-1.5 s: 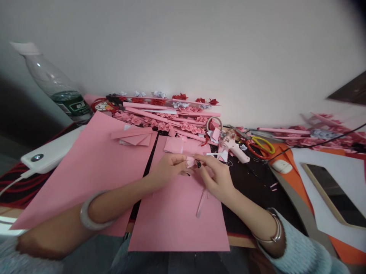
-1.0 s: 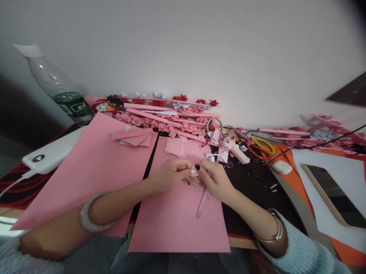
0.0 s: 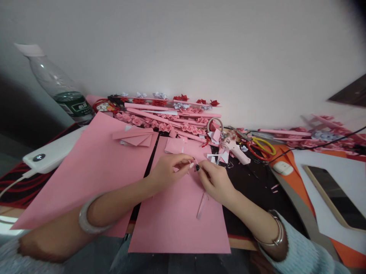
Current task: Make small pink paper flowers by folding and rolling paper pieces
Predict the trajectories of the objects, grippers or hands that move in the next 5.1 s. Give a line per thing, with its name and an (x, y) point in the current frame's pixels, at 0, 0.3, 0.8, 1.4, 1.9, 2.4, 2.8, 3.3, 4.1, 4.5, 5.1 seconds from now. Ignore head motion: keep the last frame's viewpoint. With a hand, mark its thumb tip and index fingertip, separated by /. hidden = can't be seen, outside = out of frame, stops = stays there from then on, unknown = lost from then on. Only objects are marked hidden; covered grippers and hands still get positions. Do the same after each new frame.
left hand: (191, 165)/(195, 161) (191, 167)/(196, 163) (188, 168)/(194, 166) (187, 156)/(192, 169) (191, 161)/(189, 179) (193, 166)/(188, 181) (194, 168)/(188, 182) (193, 168)/(188, 181) (196, 171)/(197, 174) (195, 166)/(198, 170) (196, 169)/(199, 170)

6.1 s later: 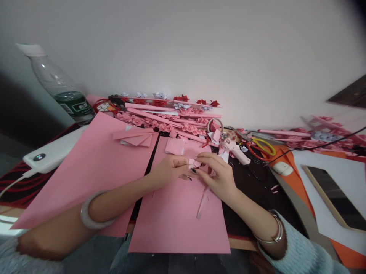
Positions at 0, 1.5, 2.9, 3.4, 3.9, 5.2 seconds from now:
right hand: (198, 168)/(195, 162) (198, 164)/(201, 167) (197, 167)/(198, 170) (198, 165)/(199, 168) stops

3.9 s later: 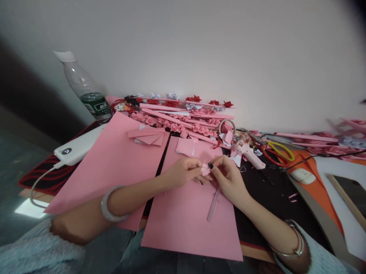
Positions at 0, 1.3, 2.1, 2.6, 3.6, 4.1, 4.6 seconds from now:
left hand: (208, 169)/(208, 175) (209, 173)/(209, 177) (208, 172)/(208, 176) (208, 176)/(210, 184) (208, 167)/(208, 175) stops
right hand: (212, 166)/(214, 169) (210, 167)/(214, 170) (210, 167)/(213, 177) (211, 166)/(214, 174) (211, 169)/(213, 174) (210, 170)/(210, 173) (212, 168)/(212, 169)

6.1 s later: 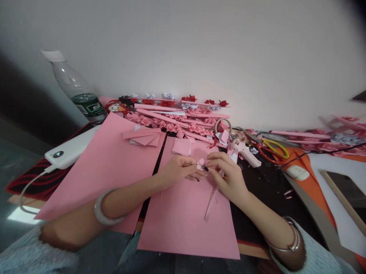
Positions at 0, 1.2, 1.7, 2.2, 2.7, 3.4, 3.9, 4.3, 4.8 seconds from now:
small folded pink paper piece: (201, 164) (202, 166) (200, 172) (198, 168) (198, 168) (200, 170) (202, 171) (203, 180) (202, 173)
left hand: (203, 166)/(202, 170) (203, 169)/(203, 174) (204, 178)/(201, 174) (203, 168)/(199, 173) (204, 169)/(199, 174) (205, 172)/(202, 176) (206, 172)/(206, 178) (205, 183)/(205, 186) (203, 173)/(193, 183)
right hand: (211, 167)/(206, 168) (208, 166)/(210, 174) (205, 170)/(208, 176) (213, 166)/(208, 167) (209, 169)/(201, 167) (207, 172)/(197, 170) (215, 165)/(202, 169) (204, 174)/(208, 184) (211, 168)/(211, 173)

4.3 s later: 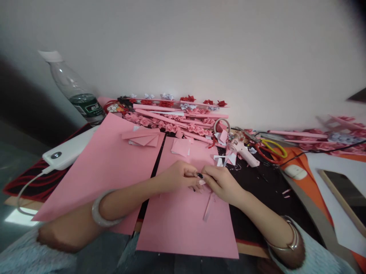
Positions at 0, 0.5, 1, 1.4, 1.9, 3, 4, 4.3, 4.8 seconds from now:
small folded pink paper piece: (201, 180) (200, 173) (203, 173) (201, 166) stops
left hand: (204, 183)/(204, 186) (201, 173)/(192, 183) (201, 181)/(199, 180) (202, 170)/(204, 165) (202, 167)/(203, 174) (200, 164)/(202, 174) (202, 164)/(203, 176) (201, 165)/(202, 176) (200, 161)/(202, 171)
right hand: (203, 174)/(206, 184) (210, 168)/(209, 173) (207, 171)/(210, 179) (207, 169)/(209, 177) (212, 165)/(206, 159) (209, 167)/(198, 162) (206, 168)/(200, 163) stops

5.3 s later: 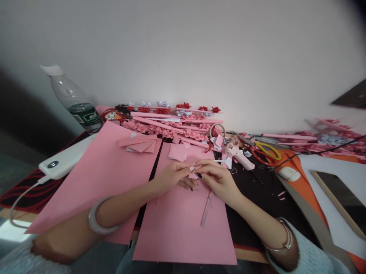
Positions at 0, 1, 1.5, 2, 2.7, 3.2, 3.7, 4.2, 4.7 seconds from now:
left hand: (197, 167)/(197, 179) (196, 169)/(197, 181) (196, 171)/(191, 183) (195, 172)/(193, 184) (199, 177)/(197, 182) (196, 174)/(198, 180) (195, 172)/(198, 177) (195, 170)/(197, 175) (195, 169)/(197, 175)
right hand: (202, 173)/(194, 174) (206, 178)/(195, 181) (201, 173)/(201, 174) (199, 177)/(203, 184) (204, 171)/(203, 177) (206, 169)/(199, 164) (203, 175)/(192, 164) stops

